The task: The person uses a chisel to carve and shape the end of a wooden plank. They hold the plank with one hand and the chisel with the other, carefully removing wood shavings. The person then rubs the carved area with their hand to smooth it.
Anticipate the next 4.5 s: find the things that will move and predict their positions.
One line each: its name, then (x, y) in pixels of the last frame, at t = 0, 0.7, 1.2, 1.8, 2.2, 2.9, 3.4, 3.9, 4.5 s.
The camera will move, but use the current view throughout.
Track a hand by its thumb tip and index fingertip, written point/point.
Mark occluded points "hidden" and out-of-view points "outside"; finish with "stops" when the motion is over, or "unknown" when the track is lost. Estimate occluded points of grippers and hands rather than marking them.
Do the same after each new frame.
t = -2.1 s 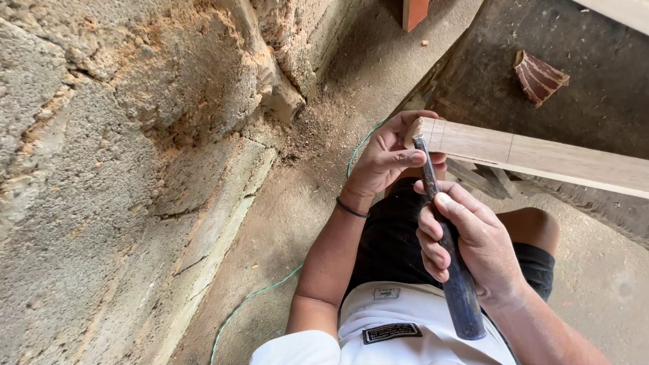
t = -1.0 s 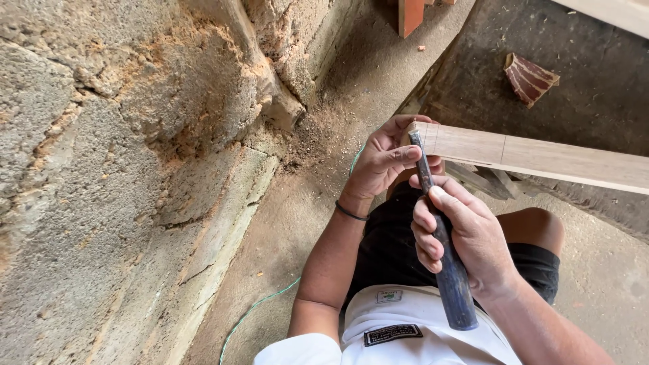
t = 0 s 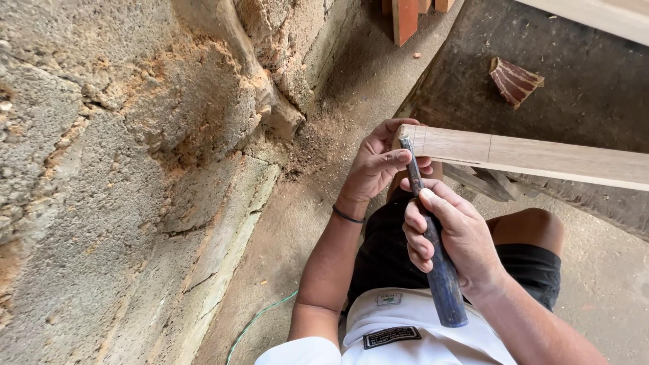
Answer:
dark-handled chisel: (432, 235) (436, 231) (420, 249) (407, 239) (407, 219) (418, 238) (421, 220) (432, 245) (429, 246)
left hand: (411, 156)/(415, 126) (398, 125)/(417, 124) (404, 163)/(416, 126) (403, 158)/(414, 123) (400, 143)/(414, 123) (405, 159)/(416, 124) (404, 143)/(416, 123) (399, 153)/(416, 126) (401, 163)/(417, 124)
right hand: (424, 194)/(401, 180) (430, 194)/(407, 179) (411, 207)/(395, 198) (404, 201)/(386, 186) (403, 182)/(387, 170) (416, 203)/(392, 189) (419, 186)/(397, 173) (426, 210)/(408, 200) (421, 210)/(402, 201)

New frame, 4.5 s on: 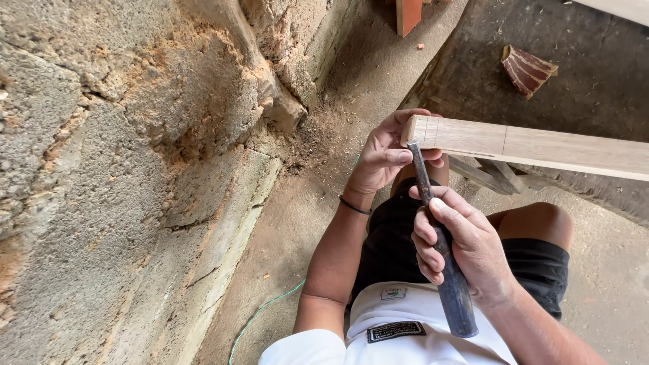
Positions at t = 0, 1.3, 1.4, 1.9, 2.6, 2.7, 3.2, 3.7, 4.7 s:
dark-handled chisel: (440, 240) (453, 235) (453, 234) (449, 242) (447, 240) (445, 240) (446, 222) (492, 193) (489, 178)
long pale wooden plank: (533, 146) (548, 146) (548, 146) (536, 148) (538, 148) (536, 147) (545, 148) (535, 148) (545, 151)
left hand: (410, 156)/(426, 115) (412, 150)/(425, 114) (413, 150)/(426, 114) (407, 147)/(425, 115) (412, 152)/(427, 116) (412, 153)/(428, 115) (409, 137)/(424, 115) (435, 133)/(425, 118) (421, 132)/(425, 90)
right hand: (432, 203)/(411, 194) (441, 196)/(418, 187) (442, 196)/(419, 185) (440, 208)/(416, 196) (437, 198)/(413, 189) (437, 198)/(414, 189) (438, 184)/(415, 171) (493, 176)/(479, 164) (488, 150)/(482, 121)

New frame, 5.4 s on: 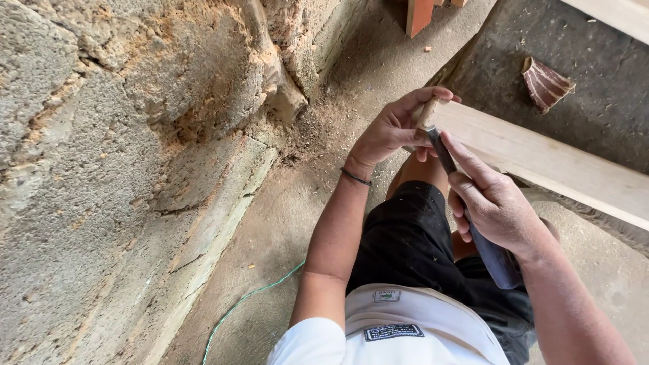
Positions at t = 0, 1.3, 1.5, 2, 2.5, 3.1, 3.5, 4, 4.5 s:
dark-handled chisel: (469, 208) (475, 210) (478, 212) (481, 211) (478, 217) (458, 208) (486, 206) (476, 216) (481, 220)
right hand: (455, 178)/(441, 130) (451, 170)/(431, 124) (454, 172)/(432, 127) (461, 178)/(438, 130) (458, 179)/(435, 132) (439, 165)/(420, 116) (472, 171)/(459, 124) (454, 178)/(436, 134) (452, 177)/(432, 131)

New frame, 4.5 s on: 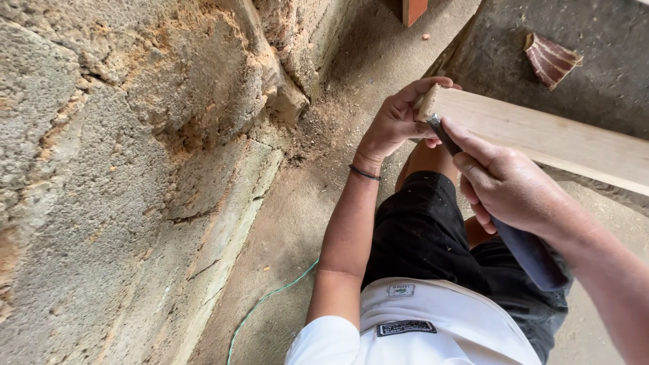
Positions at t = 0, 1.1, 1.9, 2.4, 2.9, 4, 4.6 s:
dark-handled chisel: (492, 203) (532, 181) (493, 189) (455, 228) (450, 234) (454, 225) (453, 227)
long pale wooden plank: (544, 137) (627, 163) (557, 153) (537, 137) (533, 136) (529, 131) (529, 132)
left hand: (439, 132)/(447, 82) (442, 156)/(439, 109) (443, 154)/(448, 113) (434, 154)/(447, 108) (430, 160)/(445, 108) (432, 151)/(446, 107) (433, 150)/(445, 108)
right hand: (459, 161)/(434, 116) (500, 165)/(512, 135) (494, 151)/(491, 118) (446, 191)/(445, 145) (438, 191)/(435, 148) (438, 175)/(432, 173) (438, 177)/(431, 174)

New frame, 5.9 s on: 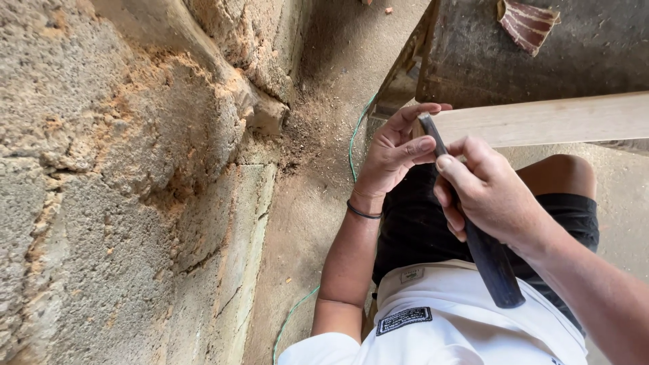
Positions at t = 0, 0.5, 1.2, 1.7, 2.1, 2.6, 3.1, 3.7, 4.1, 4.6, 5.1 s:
dark-handled chisel: (467, 212) (471, 240) (466, 227) (465, 219) (470, 244) (473, 244) (476, 239) (482, 218) (480, 254) (464, 250) (452, 238)
long pale wooden plank: (540, 123) (536, 121) (536, 121) (541, 123) (539, 122) (543, 122) (558, 121) (570, 124) (559, 127) (550, 127) (548, 125)
left hand: (432, 142)/(436, 109) (434, 160)/(437, 109) (434, 156)/(437, 108) (434, 154)/(436, 111) (433, 162)/(436, 109) (434, 164)/(437, 110) (435, 156)/(438, 108) (411, 122)/(433, 105) (409, 137)/(437, 112) (431, 170)/(435, 112) (430, 159)/(436, 107)
right hand: (440, 160)/(439, 167) (444, 187)/(445, 195) (440, 171)/(440, 181) (440, 165)/(439, 172) (443, 191)/(449, 201) (444, 192)/(447, 201) (447, 184)/(449, 195) (451, 168)/(439, 169) (459, 212)/(443, 196) (443, 211)/(429, 195) (437, 197)/(420, 180)

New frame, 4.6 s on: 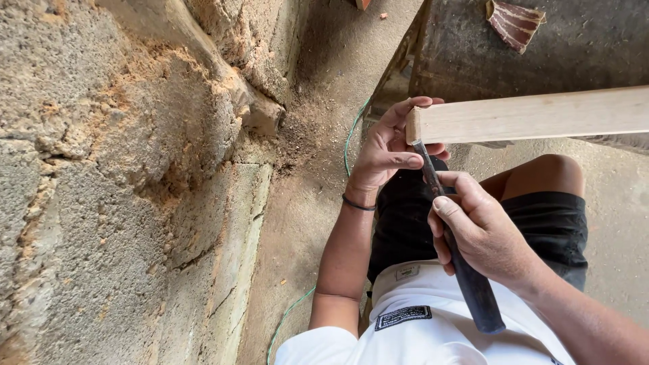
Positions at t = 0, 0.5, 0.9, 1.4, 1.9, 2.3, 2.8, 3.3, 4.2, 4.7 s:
dark-handled chisel: (455, 238) (444, 227) (442, 239) (440, 233) (440, 230) (438, 218) (442, 225) (440, 206) (441, 200) (428, 226)
left hand: (423, 161)/(427, 105) (422, 151)/(428, 101) (421, 160)/(426, 101) (421, 153)/(426, 100) (419, 149)/(426, 101) (417, 138)/(425, 101) (420, 145)/(425, 100) (416, 124)/(425, 98) (411, 120)/(424, 101) (418, 143)/(427, 99)
right hand: (435, 200)/(421, 185) (428, 187)/(412, 171) (427, 198)/(410, 182) (424, 191)/(407, 175) (424, 189)/(408, 176) (421, 176)/(407, 169) (425, 183)/(410, 177) (424, 168)/(411, 159) (425, 161)/(412, 160) (420, 192)/(410, 172)

